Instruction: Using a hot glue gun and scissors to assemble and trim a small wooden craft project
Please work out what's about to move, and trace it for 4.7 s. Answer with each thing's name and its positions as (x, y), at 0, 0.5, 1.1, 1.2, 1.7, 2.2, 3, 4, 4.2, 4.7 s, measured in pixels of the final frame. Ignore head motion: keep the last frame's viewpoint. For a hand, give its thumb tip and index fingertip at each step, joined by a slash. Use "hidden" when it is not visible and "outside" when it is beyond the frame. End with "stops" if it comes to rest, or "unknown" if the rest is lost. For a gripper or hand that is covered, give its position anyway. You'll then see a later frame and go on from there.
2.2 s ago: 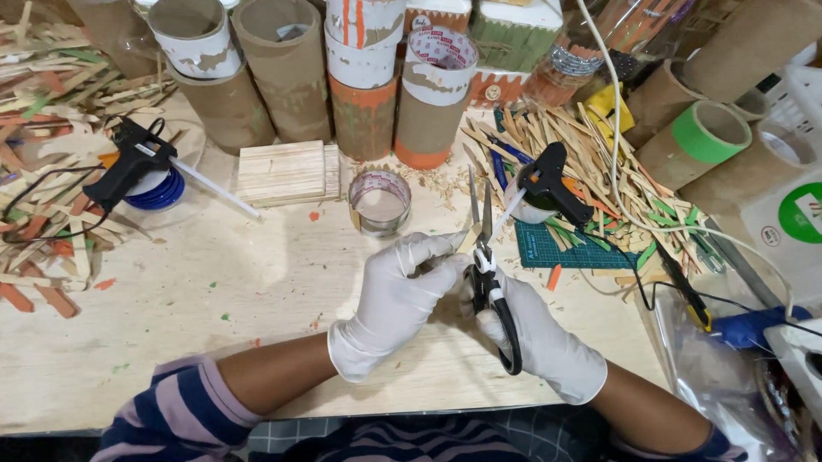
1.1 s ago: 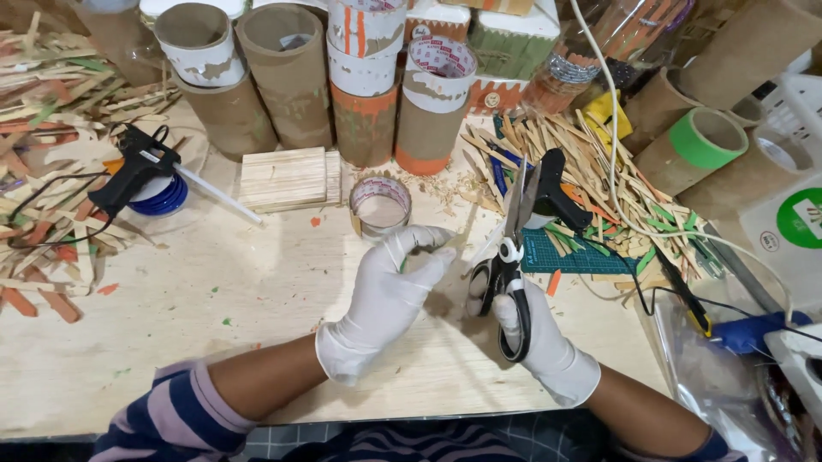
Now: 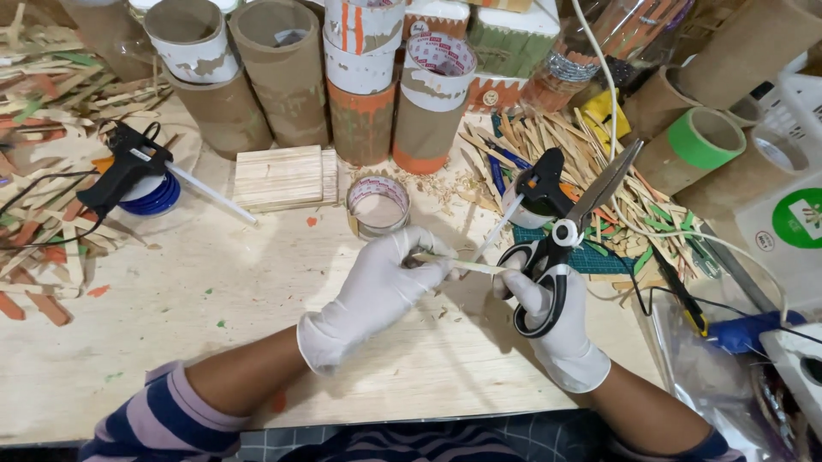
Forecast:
black and white scissors: (564, 236) (539, 247) (497, 270) (490, 278) (479, 283) (479, 281) (498, 270) (478, 287) stops
green craft stick: (460, 264) (460, 288) (446, 272) (448, 272) (454, 285) (454, 285) (442, 244) (450, 294) stops
left hand: (452, 266)/(455, 257) (453, 256)/(456, 269) (459, 272)/(458, 260) (458, 272)/(453, 267) (465, 282)/(462, 265) (466, 282)/(462, 265) (441, 249)/(449, 241) (464, 272)/(462, 268) stops
right hand: (500, 262)/(502, 271) (484, 286)/(494, 288) (479, 323)/(470, 304) (473, 320)/(469, 310) (477, 304)/(470, 308) (477, 301)/(474, 304) (495, 322)/(470, 310) (466, 335)/(460, 324) (470, 295)/(468, 308) (472, 331)/(473, 327)

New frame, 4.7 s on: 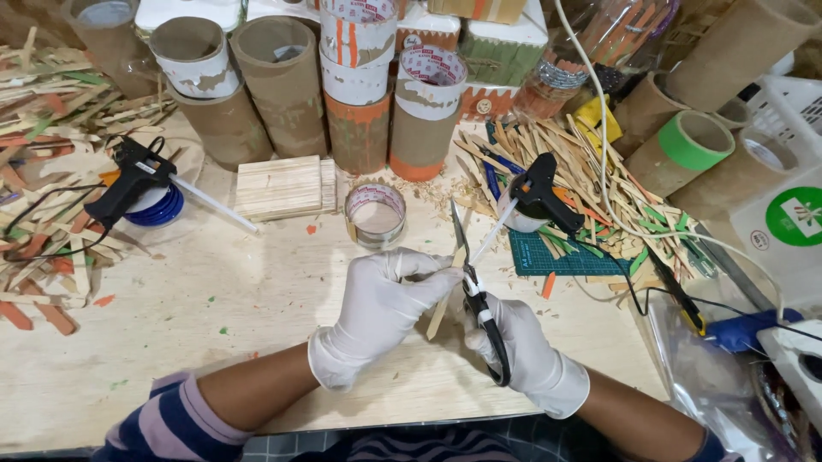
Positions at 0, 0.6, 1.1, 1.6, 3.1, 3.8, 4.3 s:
black and white scissors: (474, 291) (539, 238) (582, 242) (474, 266) (457, 285) stops
green craft stick: (446, 294) (464, 281) (477, 286) (402, 177) (441, 248) stops
left hand: (456, 274)/(454, 268) (459, 302)/(469, 304) (457, 296)/(471, 277) (400, 210)/(396, 196) (426, 257)/(428, 260) (429, 263)/(429, 279) (430, 264)/(434, 269)
right hand: (468, 333)/(470, 331) (492, 282)/(488, 280) (495, 273)/(522, 264) (467, 318)/(456, 319) (455, 337)/(466, 337) (450, 341)/(459, 334) (451, 340)/(453, 325)

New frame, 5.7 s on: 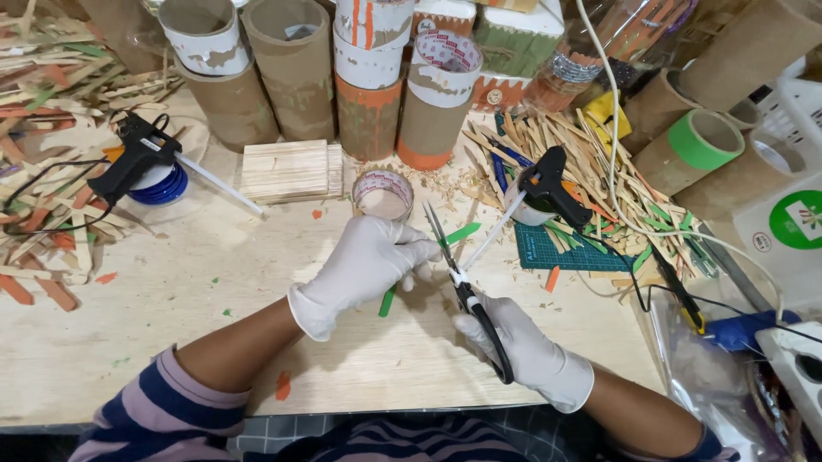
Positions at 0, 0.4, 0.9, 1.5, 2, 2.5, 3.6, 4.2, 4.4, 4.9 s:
black and white scissors: (460, 280) (460, 281) (455, 281) (454, 277) (510, 244) (509, 247) (514, 248) (520, 253) (514, 257) (508, 262)
green craft stick: (450, 239) (449, 241) (452, 245) (445, 244) (436, 247) (426, 294) stops
green craft stick: (388, 299) (388, 299) (388, 299) (388, 299) (388, 299) (388, 299) (388, 299) (388, 299) (388, 299) (412, 250)
short green stick piece: hidden hidden hidden hidden hidden hidden hidden (441, 201) (436, 227) (424, 289)
left hand: (436, 247)/(438, 256) (436, 247)/(437, 256) (433, 253)/(437, 263) (429, 257)/(435, 258) (429, 251)/(430, 246) (426, 273)/(411, 271) (396, 152)/(397, 152) (424, 203)/(424, 203) (422, 285)/(418, 280) (394, 280)/(389, 278)
right hand: (455, 317)/(467, 329) (452, 314)/(460, 321) (455, 332)/(461, 332) (452, 310)/(457, 332) (492, 278)/(503, 297) (488, 288)/(509, 288) (494, 291)/(514, 286) (495, 299)/(513, 295) (493, 305)/(510, 296) (487, 308)/(506, 299)

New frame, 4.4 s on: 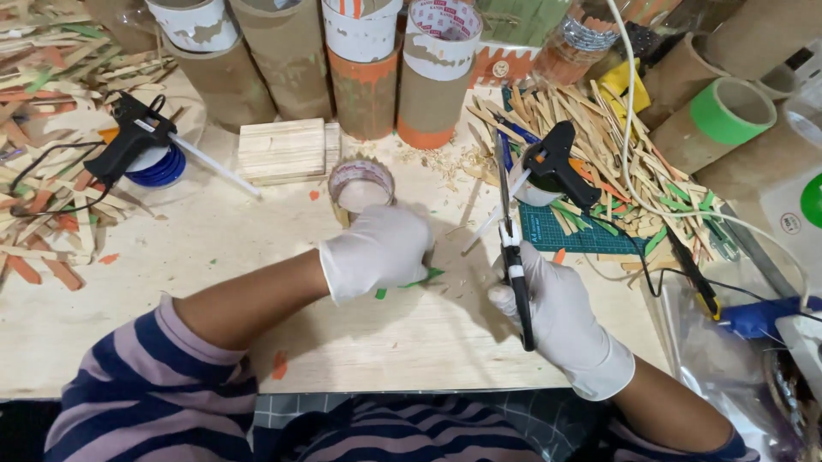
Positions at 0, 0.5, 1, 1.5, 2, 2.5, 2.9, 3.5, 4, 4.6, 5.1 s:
black and white scissors: (510, 237) (503, 243) (498, 245) (496, 240) (494, 246) (490, 250) (488, 243) (532, 233) (618, 209) (479, 251) (478, 257)
green craft stick: (381, 291) (403, 230) (406, 244) (426, 230) (448, 248) (450, 252) (446, 250) (460, 274) (475, 205) (441, 241) (446, 256)
short green stick piece: (431, 206) (419, 271) (419, 271) (419, 271) hidden hidden hidden hidden hidden hidden hidden
left hand: (415, 266)/(412, 262) (388, 261)/(383, 260) (390, 255)/(379, 256) (413, 252)/(411, 236) (451, 245)/(464, 235) (453, 250)/(463, 230) (454, 249)/(463, 232) (440, 278)/(451, 265) (460, 239)/(460, 210) (443, 235)/(448, 239) (448, 244)/(454, 244)
right hand: (485, 287)/(505, 279) (479, 291)/(502, 281) (476, 300)/(497, 285) (471, 287)/(488, 278) (478, 302)/(482, 285) (471, 300)/(481, 286) (471, 289)/(487, 294) (473, 272)/(493, 255) (512, 229)/(539, 230) (447, 290)/(457, 279) (462, 307)/(464, 295)

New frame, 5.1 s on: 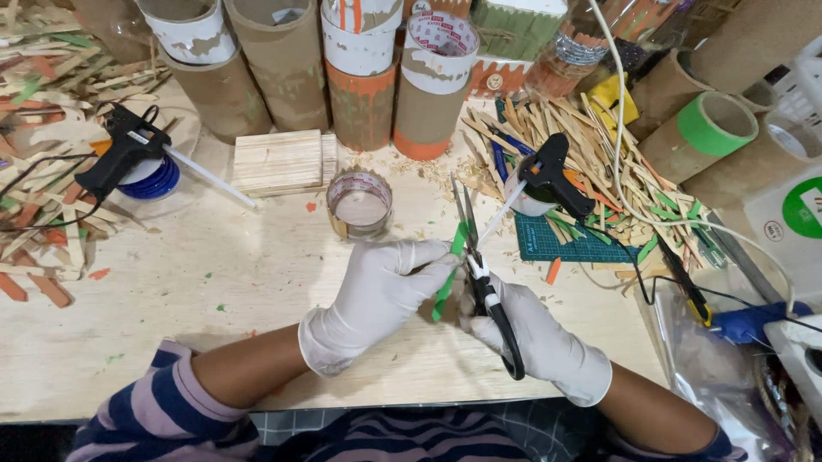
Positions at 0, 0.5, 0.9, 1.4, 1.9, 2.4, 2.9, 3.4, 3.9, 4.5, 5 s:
black and white scissors: (478, 269) (477, 269) (478, 270) (477, 269) (482, 269) (489, 256) (479, 270) (479, 273) (475, 275) (477, 278) (507, 238)
green craft stick: (450, 271) (450, 272) (450, 272) (448, 273) (452, 281) (437, 227) (442, 264) (449, 278) (449, 283) (450, 287) (457, 265)
left hand: (451, 259)/(457, 258) (452, 261)/(455, 251) (453, 261)/(458, 252) (451, 266)/(460, 268) (456, 272)/(459, 293) (430, 230)/(446, 249) (452, 252)/(454, 254) (458, 258)/(452, 269) (462, 261)/(432, 290) (461, 264)/(432, 289) (456, 263)/(457, 259)
right hand: (464, 320)/(465, 308) (465, 318)/(470, 308) (465, 314)/(475, 310) (461, 314)/(476, 308) (470, 316)/(479, 304) (473, 311)/(471, 302) (474, 323)/(463, 315) (477, 315)/(467, 308) (469, 324)/(472, 316) (474, 323)/(479, 323) (494, 279)/(474, 294)

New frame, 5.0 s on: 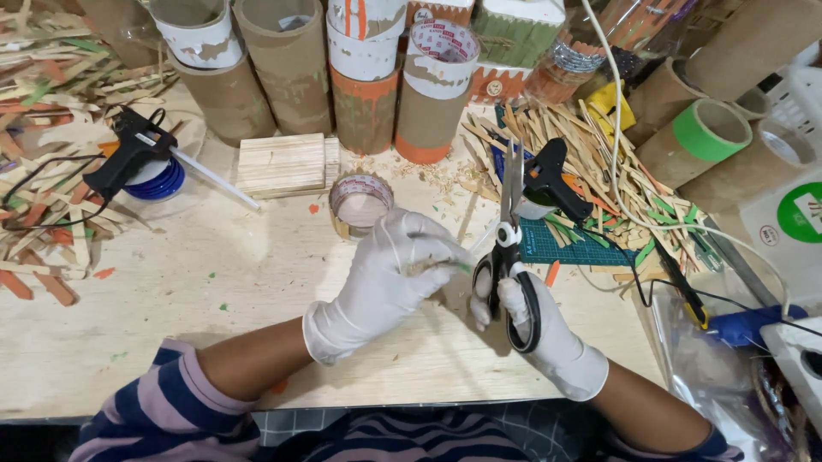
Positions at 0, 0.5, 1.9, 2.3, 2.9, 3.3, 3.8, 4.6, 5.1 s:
black and white scissors: (507, 239) (568, 221) (470, 269) (468, 271) (465, 269) (465, 270) (464, 271) stops
green craft stick: (459, 264) (486, 280) (456, 227) (458, 231) (457, 234) (455, 233) (454, 234) (447, 237) (446, 237)
left hand: (458, 262)/(459, 258) (464, 299)/(470, 301) (429, 243)/(440, 230) (436, 254)/(445, 236) (432, 252)/(441, 236) (431, 248)/(438, 236) (433, 250)/(442, 237) (433, 250)/(432, 252) (430, 251)/(434, 249)
right hand: (495, 278)/(475, 294) (489, 268)/(502, 261) (465, 320)/(474, 313) (462, 321)/(473, 317) (461, 327)/(469, 321) (461, 329)/(471, 324) (457, 325)/(467, 327) (460, 314)/(466, 314) (454, 312)/(457, 309)

